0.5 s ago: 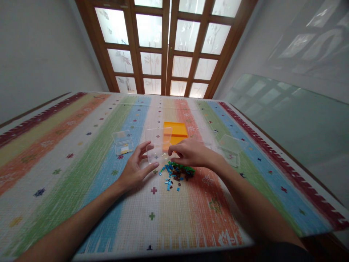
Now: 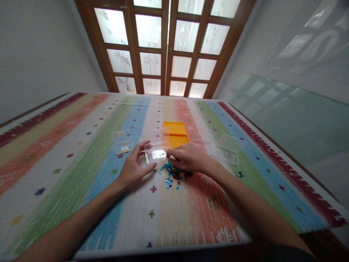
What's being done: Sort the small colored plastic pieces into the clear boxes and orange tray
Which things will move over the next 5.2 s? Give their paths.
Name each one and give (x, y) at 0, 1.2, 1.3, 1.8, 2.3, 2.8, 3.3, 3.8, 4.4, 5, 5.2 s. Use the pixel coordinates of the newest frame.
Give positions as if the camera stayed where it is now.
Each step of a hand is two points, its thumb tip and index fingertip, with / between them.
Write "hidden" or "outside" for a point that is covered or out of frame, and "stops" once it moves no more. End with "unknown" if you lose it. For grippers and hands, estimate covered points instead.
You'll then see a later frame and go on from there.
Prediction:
right hand: (171, 159)/(169, 160) (175, 170)/(171, 169) (176, 169)/(171, 168) (176, 170)/(170, 170) (175, 172)/(170, 173) (175, 172)/(171, 173) (175, 172)/(172, 172) (177, 172)/(174, 172) (175, 171)/(174, 172) (174, 170)/(176, 169) (174, 170)/(176, 169)

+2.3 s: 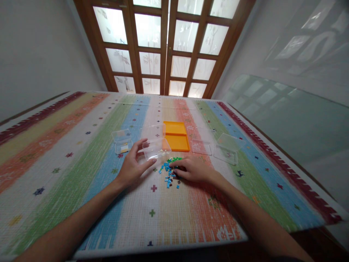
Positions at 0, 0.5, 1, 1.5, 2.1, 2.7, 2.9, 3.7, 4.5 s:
clear hinged plastic box: (156, 146) (156, 145) (156, 146) (156, 147) (156, 146) (157, 148) (157, 148) (168, 159) (167, 157)
left hand: (155, 159)/(148, 140) (155, 159)/(148, 140) (156, 159)/(149, 141) (156, 159)/(149, 141) (156, 159)/(149, 141) (156, 159)/(149, 141) (156, 159)/(150, 141) (166, 173)/(163, 152) (164, 171)/(161, 150)
right hand: (175, 171)/(170, 172) (176, 172)/(171, 172) (176, 172)/(173, 171) (177, 171)/(174, 171) (175, 170)/(174, 171) (174, 170)/(176, 168) (174, 169)/(176, 168) (176, 158)/(175, 155) (178, 163)/(173, 164)

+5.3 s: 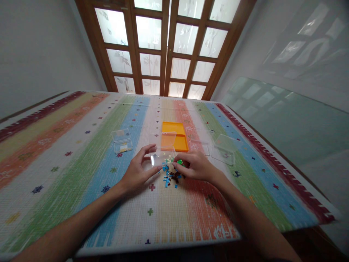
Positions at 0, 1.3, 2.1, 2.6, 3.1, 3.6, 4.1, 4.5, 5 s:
clear hinged plastic box: (163, 153) (167, 159) (158, 150) (157, 150) (159, 150) (167, 158) (168, 160) (166, 156) (167, 159)
left hand: (161, 166)/(157, 147) (164, 172)/(161, 151) (157, 161)/(152, 143) (157, 161)/(151, 143) (157, 161)/(152, 143) (163, 171)/(161, 151) (164, 173)/(163, 153) (163, 169)/(159, 150) (164, 172)/(162, 152)
right hand: (175, 165)/(174, 166) (175, 158)/(175, 160) (172, 171)/(170, 174) (170, 172)/(167, 173) (171, 171)/(170, 172) (174, 160)/(173, 162) (173, 161)/(173, 163) (176, 160)/(174, 162) (173, 164)/(171, 166)

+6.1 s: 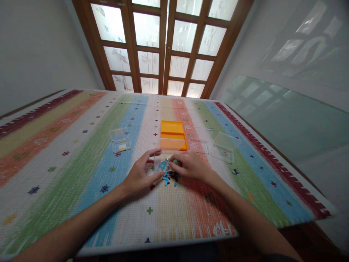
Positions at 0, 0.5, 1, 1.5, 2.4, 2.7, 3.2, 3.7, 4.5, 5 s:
clear hinged plastic box: (166, 159) (167, 159) (167, 159) (167, 160) (158, 149) stops
left hand: (163, 171)/(162, 152) (164, 172)/(163, 153) (164, 172)/(164, 153) (164, 173)/(164, 154) (158, 161)/(151, 144) (154, 157)/(147, 142) (155, 158)/(148, 141) (156, 158)/(149, 142) stops
right hand: (170, 164)/(171, 165) (170, 162)/(171, 166) (169, 161)/(171, 163) (169, 164)/(171, 167) (181, 145)/(188, 157) (172, 158)/(170, 159) (171, 159)/(168, 161) (175, 160)/(171, 161) stops

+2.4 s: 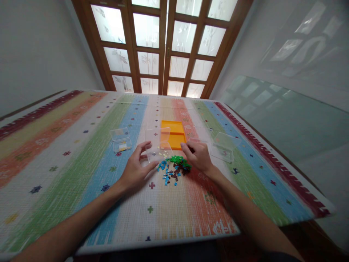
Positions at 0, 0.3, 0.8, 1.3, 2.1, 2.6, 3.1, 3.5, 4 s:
clear hinged plastic box: (159, 148) (154, 146) (154, 146) (155, 145) (157, 146) (157, 146) (160, 148) (168, 159) (169, 161)
left hand: (158, 161)/(152, 144) (155, 157)/(148, 142) (155, 157)/(148, 141) (156, 157)/(149, 141) (157, 158)/(150, 142) (158, 158)/(151, 142) (159, 160)/(152, 143) (168, 172)/(164, 152) (168, 174)/(165, 154)
right hand: (181, 145)/(188, 156) (172, 158)/(170, 158) (171, 159)/(168, 160) (175, 160)/(172, 161) (174, 160)/(174, 163) (173, 160)/(173, 162) (178, 151)/(177, 152) (172, 160)/(169, 159) (173, 162)/(169, 163)

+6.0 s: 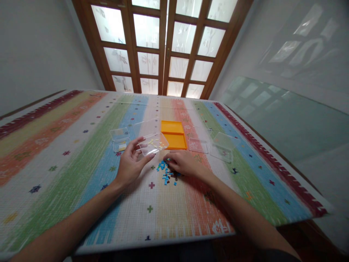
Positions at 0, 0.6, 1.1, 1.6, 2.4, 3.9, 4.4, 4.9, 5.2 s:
clear hinged plastic box: (150, 140) (153, 143) (158, 148) (164, 153) (166, 156) (157, 146) (156, 145) (156, 146) (159, 147)
left hand: (154, 154)/(145, 140) (155, 161)/(144, 137) (160, 164)/(151, 142) (163, 169)/(158, 147) (164, 171)/(160, 149) (158, 159)/(150, 141) (156, 158)/(148, 140) (157, 158)/(149, 141) (159, 160)/(152, 143)
right hand: (169, 163)/(165, 164) (171, 157)/(170, 158) (175, 149)/(174, 151) (172, 159)/(168, 160) (174, 159)/(169, 160) (181, 166)/(177, 167) (182, 166)/(176, 168) (178, 164)/(179, 166) (181, 151)/(179, 153)

